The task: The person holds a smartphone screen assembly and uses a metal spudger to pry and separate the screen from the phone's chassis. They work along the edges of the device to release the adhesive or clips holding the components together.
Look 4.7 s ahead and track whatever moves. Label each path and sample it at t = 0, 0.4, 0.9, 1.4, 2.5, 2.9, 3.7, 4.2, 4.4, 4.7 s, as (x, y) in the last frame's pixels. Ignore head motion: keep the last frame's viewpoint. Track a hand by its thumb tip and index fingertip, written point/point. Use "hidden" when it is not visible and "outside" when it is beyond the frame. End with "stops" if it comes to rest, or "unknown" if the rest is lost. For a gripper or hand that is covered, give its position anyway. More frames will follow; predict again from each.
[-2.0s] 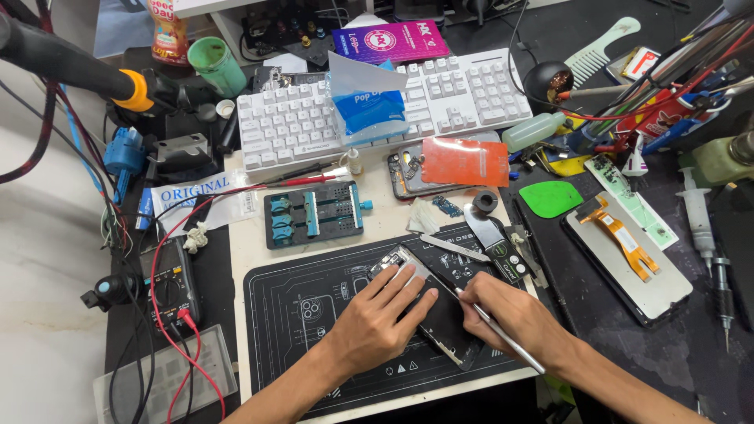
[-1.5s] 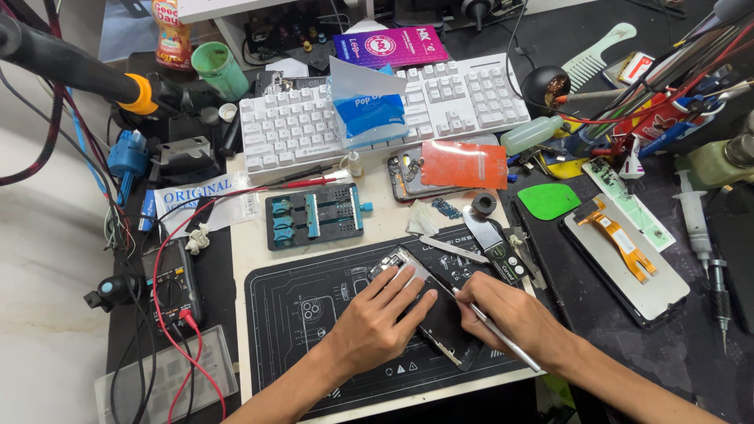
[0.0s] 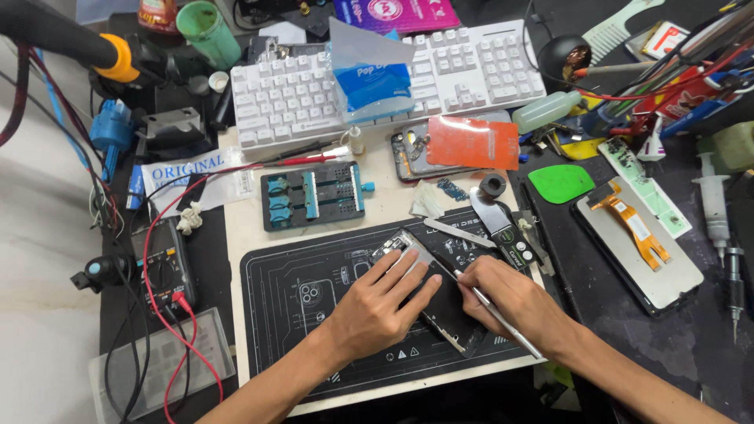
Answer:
silver metal spudger: (500, 317) (504, 320) (497, 312) (495, 307) (503, 327) (490, 317) (480, 307) (487, 312) (493, 321) (492, 314)
right hand: (465, 297)/(471, 283) (465, 299)/(467, 281) (464, 298)/(467, 282) (461, 294)/(463, 277) (468, 306)/(473, 290) (459, 300)/(464, 285) (447, 290)/(455, 278) (454, 294)/(459, 279) (459, 302)/(465, 286) (457, 299)/(464, 285)

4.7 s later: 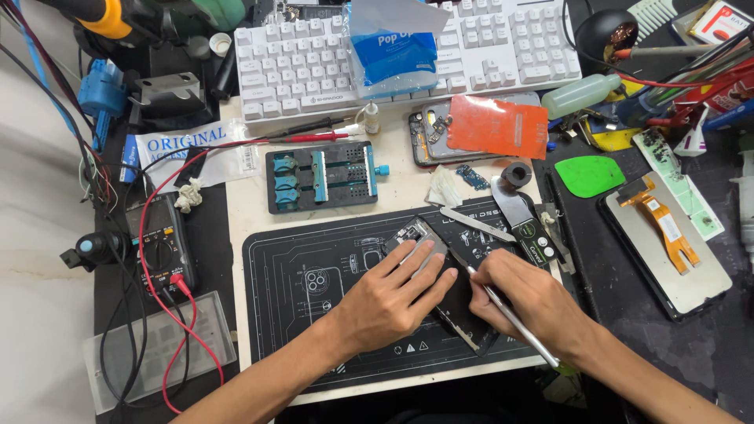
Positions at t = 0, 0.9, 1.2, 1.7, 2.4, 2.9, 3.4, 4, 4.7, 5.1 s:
right hand: (474, 296)/(484, 283) (471, 290)/(485, 279) (476, 296)/(490, 287) (473, 290)/(486, 282) (470, 288)/(486, 281) (468, 287)/(483, 279) (464, 286)/(477, 278) (461, 284)/(475, 278) (471, 281)/(482, 270) (470, 288)/(483, 279)

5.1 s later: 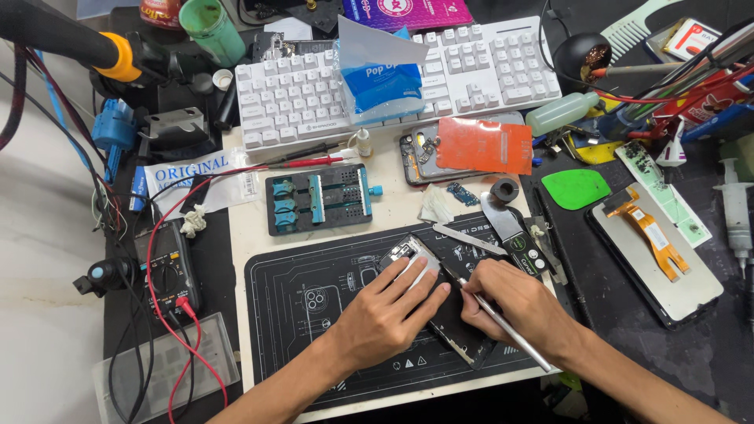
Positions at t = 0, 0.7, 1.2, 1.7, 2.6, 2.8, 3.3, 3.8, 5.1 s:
silver metal spudger: (504, 325) (496, 318) (500, 320) (498, 319) (493, 314) (493, 314) (493, 314) (494, 312) (487, 306)
right hand: (464, 302)/(476, 292) (459, 297)/(473, 288) (459, 296)/(474, 288) (457, 299)/(471, 289) (452, 294)/(468, 284) (453, 294)/(467, 284) (451, 294)/(465, 284) stops

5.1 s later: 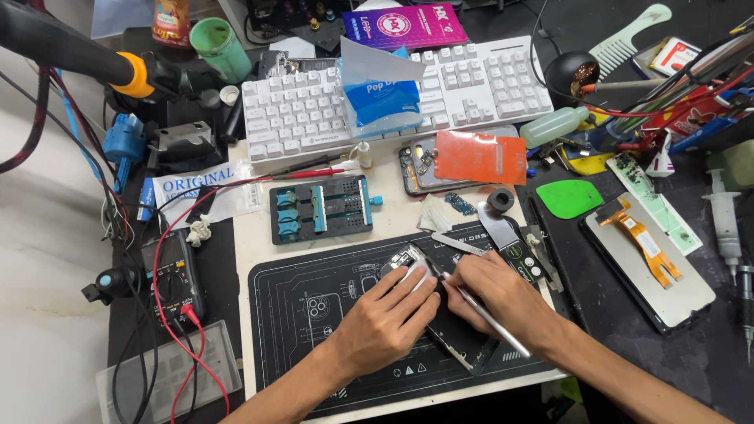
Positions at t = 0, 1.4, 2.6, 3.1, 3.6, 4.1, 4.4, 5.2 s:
silver metal spudger: (485, 314) (489, 316) (489, 317) (492, 319) (493, 320) (502, 302) (524, 329) (520, 333)
right hand: (448, 298)/(461, 289) (451, 298)/(463, 288) (448, 300)/(461, 289) (450, 299)/(461, 288) (449, 301)/(460, 289) (465, 282)/(469, 268) (482, 309)/(483, 292) (476, 312)/(481, 297)

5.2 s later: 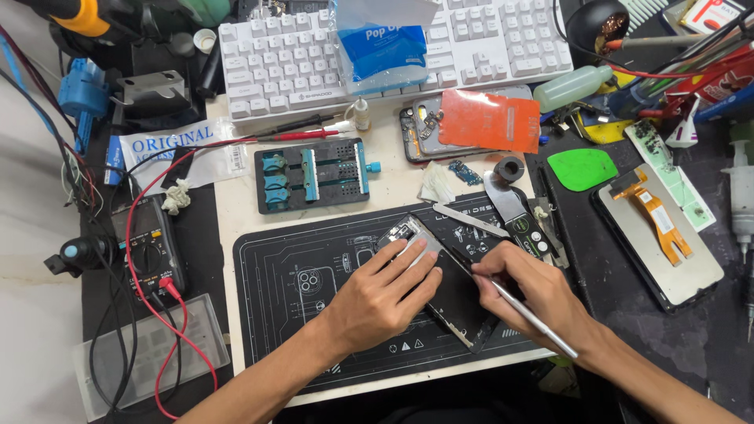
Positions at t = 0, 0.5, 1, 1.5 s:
silver metal spudger: (523, 310) (521, 310) (514, 306) (506, 299)
right hand: (478, 287)/(484, 271) (477, 288)/(483, 273) (470, 285)/(473, 266) (463, 276)/(468, 258)

